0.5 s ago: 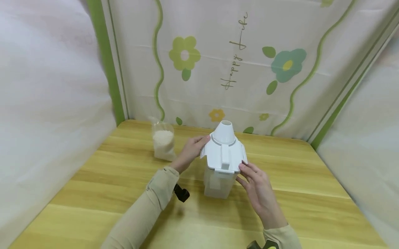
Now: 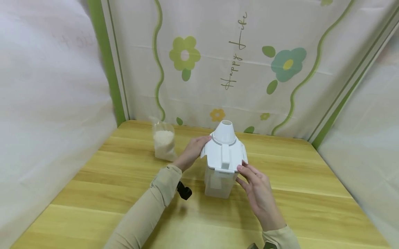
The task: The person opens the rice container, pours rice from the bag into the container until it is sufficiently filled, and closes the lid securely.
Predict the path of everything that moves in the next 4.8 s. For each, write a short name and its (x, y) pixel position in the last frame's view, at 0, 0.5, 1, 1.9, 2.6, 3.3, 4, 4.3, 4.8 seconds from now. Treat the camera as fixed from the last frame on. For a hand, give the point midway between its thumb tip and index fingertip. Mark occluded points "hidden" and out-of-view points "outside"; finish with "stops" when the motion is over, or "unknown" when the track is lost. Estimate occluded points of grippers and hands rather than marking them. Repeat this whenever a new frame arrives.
left hand: (212, 140) (212, 140) (212, 140) (210, 142) (205, 145) (201, 147) (201, 145) (200, 145) (198, 147)
right hand: (238, 168) (238, 168) (238, 168) (238, 168) (242, 166) (249, 163) (247, 166) (243, 164) (239, 158)

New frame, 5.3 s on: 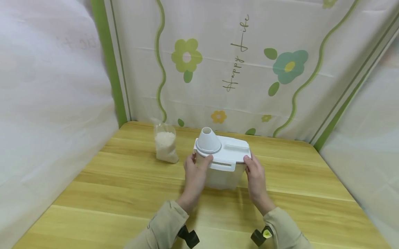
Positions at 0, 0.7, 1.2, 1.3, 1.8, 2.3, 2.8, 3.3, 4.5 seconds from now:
left hand: (203, 154) (198, 153) (193, 150) (193, 150) (192, 151) (196, 149) stops
right hand: (247, 153) (246, 154) (243, 144) (240, 146) (239, 149) stops

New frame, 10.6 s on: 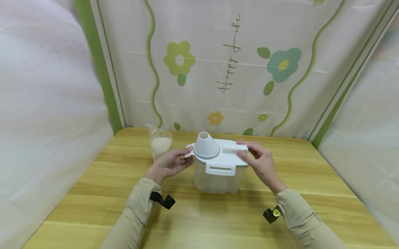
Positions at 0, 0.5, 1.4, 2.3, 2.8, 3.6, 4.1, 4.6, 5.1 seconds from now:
left hand: (192, 150) (193, 149) (189, 144) (203, 147) stops

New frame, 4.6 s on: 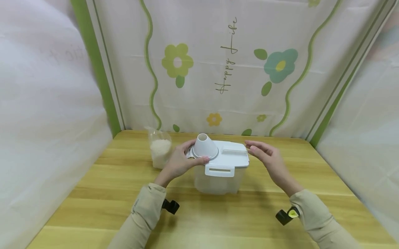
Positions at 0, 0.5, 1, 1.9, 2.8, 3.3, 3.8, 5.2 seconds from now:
right hand: (249, 147) (255, 156) (252, 154) (249, 156) stops

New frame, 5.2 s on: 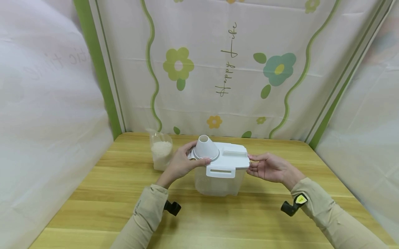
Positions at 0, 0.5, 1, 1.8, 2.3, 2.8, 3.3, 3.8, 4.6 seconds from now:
left hand: (206, 152) (206, 152) (206, 152) (206, 152) (206, 152) (206, 152) (206, 152) (195, 153) (205, 169)

